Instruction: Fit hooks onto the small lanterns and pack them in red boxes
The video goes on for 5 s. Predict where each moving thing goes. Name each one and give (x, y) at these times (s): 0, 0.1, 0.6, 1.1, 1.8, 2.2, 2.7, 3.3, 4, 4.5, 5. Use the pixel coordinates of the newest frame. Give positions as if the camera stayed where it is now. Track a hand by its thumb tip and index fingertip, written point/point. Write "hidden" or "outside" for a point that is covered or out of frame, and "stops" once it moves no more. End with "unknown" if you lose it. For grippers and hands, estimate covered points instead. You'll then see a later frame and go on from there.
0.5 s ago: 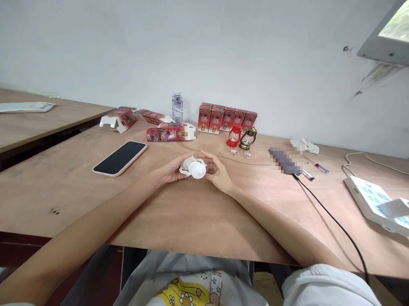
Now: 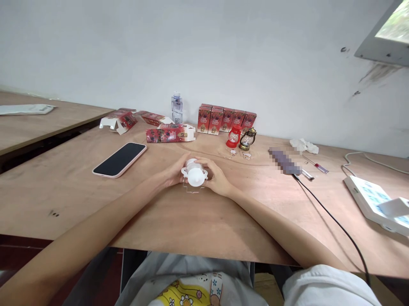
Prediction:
white mini lantern: (194, 173) (198, 166) (217, 156) (223, 153) stops
red cardboard lantern box: (169, 134) (169, 134) (169, 134) (168, 131) (194, 152) (192, 155) (192, 156) (190, 156) (192, 157) (185, 160) (181, 162)
left hand: (194, 151)/(199, 167) (191, 152)/(199, 168) (180, 150)/(180, 134) (186, 134)/(187, 123) (187, 165)/(188, 150) (185, 166)/(192, 158) (185, 168)/(193, 159) (184, 166)/(194, 160) (185, 168)/(192, 161) (193, 172)/(197, 164) (190, 172)/(191, 168)
right hand: (194, 183)/(194, 164) (196, 177)/(200, 160) (210, 160)/(218, 158) (223, 162)/(236, 150) (203, 172)/(203, 158) (204, 173)/(201, 171) (208, 170)/(199, 167) (207, 169)/(202, 156) (212, 163)/(208, 159) (207, 167)/(207, 163) (199, 175)/(198, 161)

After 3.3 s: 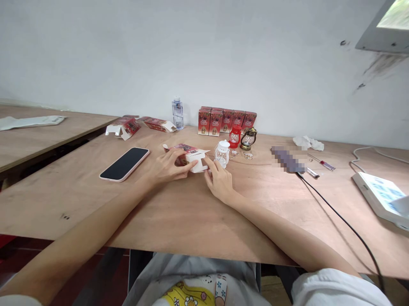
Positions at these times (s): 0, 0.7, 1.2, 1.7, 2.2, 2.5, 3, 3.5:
red cardboard lantern box: (189, 158) (190, 159) (183, 162) (179, 164) (177, 167) (179, 167) (184, 170) (191, 153)
left hand: (185, 168)/(195, 162) (186, 170)/(193, 163) (194, 174)/(198, 166) (191, 173)/(192, 170) (194, 185)/(197, 176) (194, 187)/(197, 176) (193, 193)/(196, 184) (194, 166)/(192, 150)
right hand: (208, 170)/(203, 158) (213, 164)/(209, 160) (207, 168)/(207, 164) (199, 176)/(198, 162) (196, 182)/(204, 174) (196, 180)/(204, 173) (195, 185)/(193, 167) (200, 181)/(197, 183)

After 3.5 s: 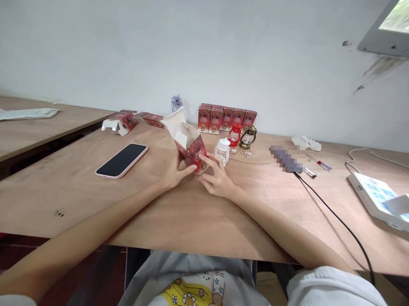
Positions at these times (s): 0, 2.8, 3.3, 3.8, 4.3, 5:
white mini lantern: (222, 151) (214, 136) (217, 137) (215, 142) (212, 143) hidden
red cardboard lantern box: (192, 150) (200, 165) (200, 160) (201, 161) (201, 161) (206, 168)
left hand: (194, 164)/(192, 147) (206, 175)/(195, 150) (206, 176)/(194, 150) (207, 178)/(197, 152) (206, 177)/(199, 151) (207, 183)/(204, 151)
right hand: (200, 180)/(197, 181) (211, 140)/(229, 109) (204, 145)/(221, 111) (209, 156)/(209, 123) (208, 159)/(205, 133) (211, 159)/(210, 163)

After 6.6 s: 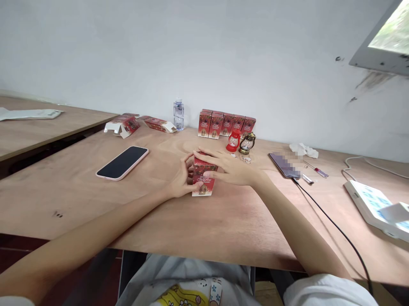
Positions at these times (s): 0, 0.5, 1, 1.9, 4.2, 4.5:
red cardboard lantern box: (204, 176) (202, 171) (203, 171) (206, 163) (228, 126) (228, 126)
red mini lantern: (233, 141) (233, 141) (233, 141) (233, 141) (231, 139) (222, 132)
left hand: (204, 183)/(196, 151) (204, 179)/(195, 151) (203, 180)/(196, 151) (205, 182)/(204, 162) unknown
right hand: (204, 175)/(192, 154) (215, 155)/(217, 155) (215, 155)/(209, 153) (207, 162)/(205, 142) (232, 129)/(230, 129) (231, 132)/(227, 136)

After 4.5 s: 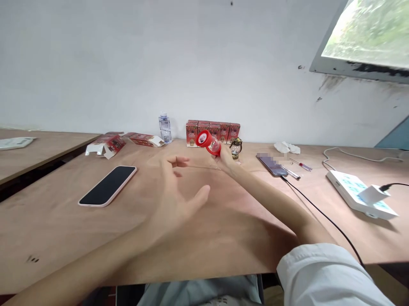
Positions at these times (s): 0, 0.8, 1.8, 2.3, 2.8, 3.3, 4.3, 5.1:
red mini lantern: (209, 143) (180, 169) (186, 171) (192, 179) (197, 187) (198, 189) (190, 177) (199, 190)
left hand: (205, 183)/(186, 158) (194, 174)/(189, 170) (188, 178)/(189, 162) (193, 184)/(197, 169) (197, 192)/(203, 176) (196, 195)/(204, 180) (196, 180)/(192, 170) (200, 194)/(207, 182)
right hand: (219, 141)/(215, 145) (217, 162)/(216, 161) (212, 187)/(207, 186) (209, 188)/(209, 189) (205, 189)/(205, 189) (206, 188)/(203, 191) (208, 204)/(207, 205) (205, 192)/(203, 192)

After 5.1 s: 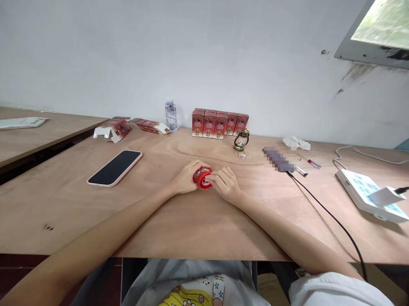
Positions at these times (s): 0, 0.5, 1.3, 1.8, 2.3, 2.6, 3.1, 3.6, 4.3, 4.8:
red mini lantern: (203, 177) (202, 174) (202, 166) (210, 173) (223, 173) (242, 155) (236, 160) (238, 158) (205, 179) (214, 183)
left hand: (202, 182)/(210, 170) (205, 179)/(208, 166) (204, 175)/(216, 177) (213, 187)/(220, 181) (206, 179)/(217, 180) (200, 176)/(211, 172) (201, 177)/(212, 174) (202, 179)/(212, 177) (214, 179)/(212, 167) (213, 187)/(218, 173)
right hand: (208, 180)/(206, 180) (213, 177)/(211, 176) (209, 172)/(206, 171) unknown

